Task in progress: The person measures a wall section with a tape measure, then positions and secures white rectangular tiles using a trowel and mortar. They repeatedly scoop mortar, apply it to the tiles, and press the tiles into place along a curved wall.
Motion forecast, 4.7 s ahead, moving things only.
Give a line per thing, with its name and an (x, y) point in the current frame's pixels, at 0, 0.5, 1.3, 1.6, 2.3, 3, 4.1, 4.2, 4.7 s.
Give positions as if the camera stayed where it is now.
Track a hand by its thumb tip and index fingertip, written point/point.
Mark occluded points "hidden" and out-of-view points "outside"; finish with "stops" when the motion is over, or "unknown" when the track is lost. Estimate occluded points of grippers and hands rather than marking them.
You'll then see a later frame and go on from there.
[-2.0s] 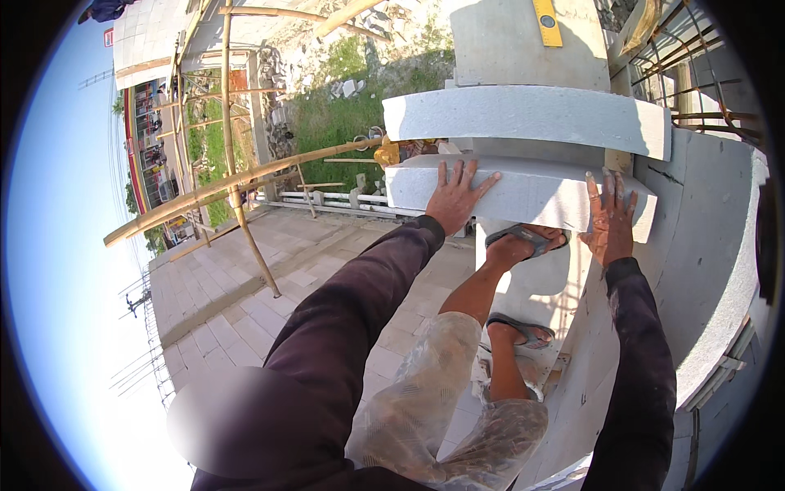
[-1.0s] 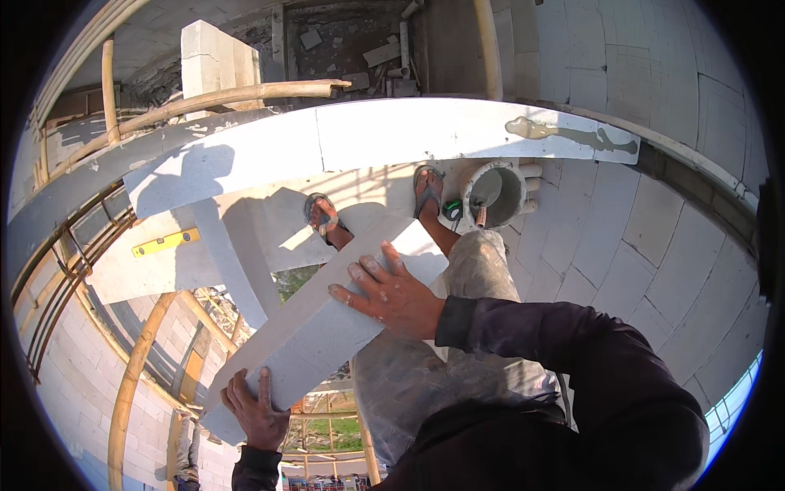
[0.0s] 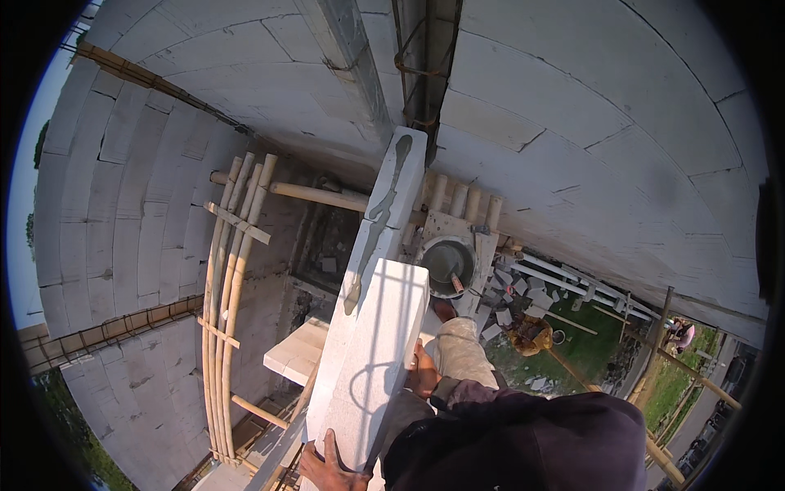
white rectangular concrete block: (368, 366) (376, 230) (398, 194) (388, 193) (389, 204) (368, 243) (360, 254) (362, 253) (376, 229)
wooden-handled hammer: (476, 249) (476, 249) (476, 249) (476, 249) (491, 223) (501, 238) (388, 322) (387, 321) (425, 297)
left hand: (366, 464)/(330, 433) (364, 323)/(332, 279) (383, 280)/(356, 237) (377, 279)/(348, 238) (382, 274)/(350, 235) (383, 269)/(320, 240) (317, 285)/(316, 279) (317, 286)/(316, 279) (371, 321)/(355, 304)
right hand: (421, 339)/(402, 346) (414, 223)/(414, 215) (422, 187)/(415, 195) (414, 183)/(407, 195) (484, 222)/(487, 226) (498, 257)/(506, 257) (371, 340)/(372, 339) (371, 341)/(372, 340) (413, 329)/(421, 322)

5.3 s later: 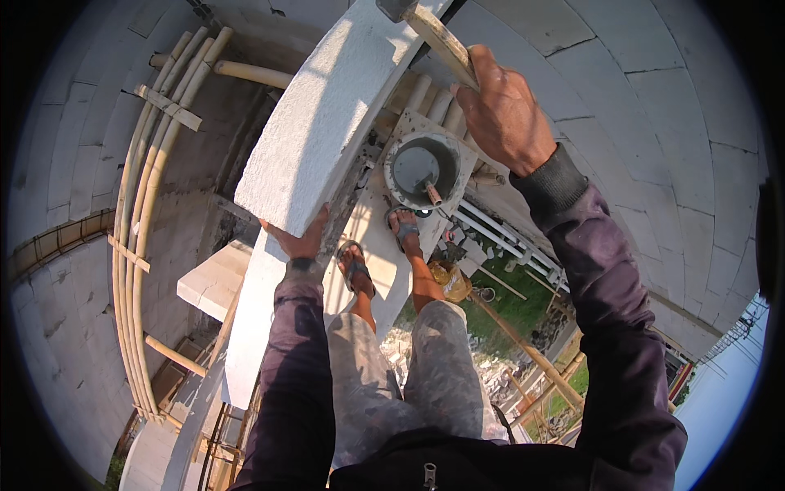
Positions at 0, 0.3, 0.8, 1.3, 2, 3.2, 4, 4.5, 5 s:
white rectangular concrete block: (325, 123) (344, 95) (358, 80) (360, 92) (339, 110) (405, 8) (395, 16) (403, 12) (407, 13)
wooden-handled hammer: (432, 31) (443, 17) (495, 9) outside outside outside outside (450, 4) outside
left hand: (323, 214)/(282, 196) (326, 217)/(284, 196) (318, 210)/(299, 202) (322, 217)/(302, 208) (322, 209)/(285, 197) (377, 91)/(359, 19) (405, 96)/(378, 35) (411, 92)/(383, 33) (393, 97)/(370, 35)
right hand: (470, 90)/(477, 72) (451, 100)/(465, 80) (468, 27)/(464, 31) (481, 3)/(494, 4) (459, 25)/(474, 22) (476, 25)/(490, 27) (482, 49)/(493, 33) (475, 78)/(485, 60) (492, 23)/(501, 16)

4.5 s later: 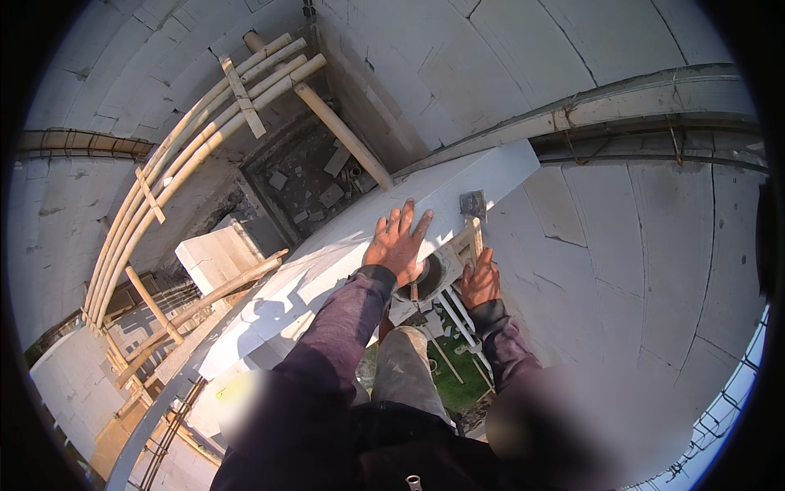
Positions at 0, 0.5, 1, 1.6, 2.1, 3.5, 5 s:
white rectangular concrete block: (448, 199) (448, 198) (448, 194) (443, 199) (403, 231) (436, 191) (383, 245)
wooden-handled hammer: (475, 226) (519, 186) (499, 188) (466, 187) (321, 350) (505, 157) (444, 261)
round-bladed trowel: (415, 291) (415, 291) (415, 291) (415, 291) (415, 291) hidden (426, 280)
left hand: (422, 261)/(426, 212) (410, 259)/(417, 210) (405, 253)/(414, 203) (405, 249)/(414, 201) (408, 242)/(415, 196) (398, 248)/(403, 198) (407, 265)/(405, 213)
right hand: (467, 265)/(481, 253) (505, 223)/(515, 218) (493, 228)/(501, 221) (458, 244)/(476, 230) (338, 369)/(341, 361) (486, 196)/(498, 195) (413, 285)/(415, 287)

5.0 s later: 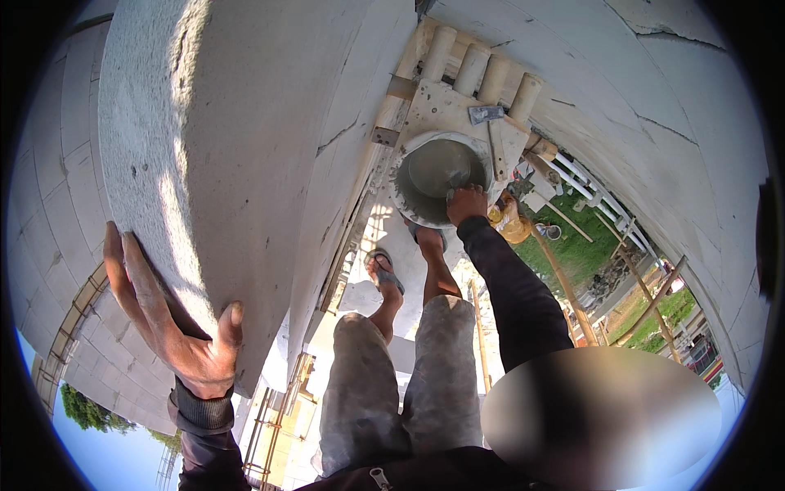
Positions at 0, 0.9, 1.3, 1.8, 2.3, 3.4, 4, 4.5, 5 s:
mortar bucket: (442, 178) (445, 219) (368, 303) (328, 364) (344, 356) (355, 371) (337, 387) (338, 379) (345, 379)
round-bladed trowel: (459, 187) (393, 283) (363, 324) (332, 356) (307, 405) (253, 433) (313, 412) (305, 412) (261, 409)
left hand: (238, 320)/(122, 263) (416, 216)/(409, 209) (380, 306)/(380, 299) (358, 364)/(357, 357) (376, 362)/(377, 354) (387, 378)/(385, 370) (371, 393)/(370, 386) (375, 386)/(376, 379) (380, 385)/(381, 377)
right hand: (452, 195)/(459, 194) (467, 205)/(472, 199) (429, 281)/(431, 260) (389, 299)/(389, 288) (375, 367)/(380, 347) (285, 386)/(277, 385) (371, 364)/(361, 351) (358, 376)/(367, 363) (292, 357)/(283, 351)

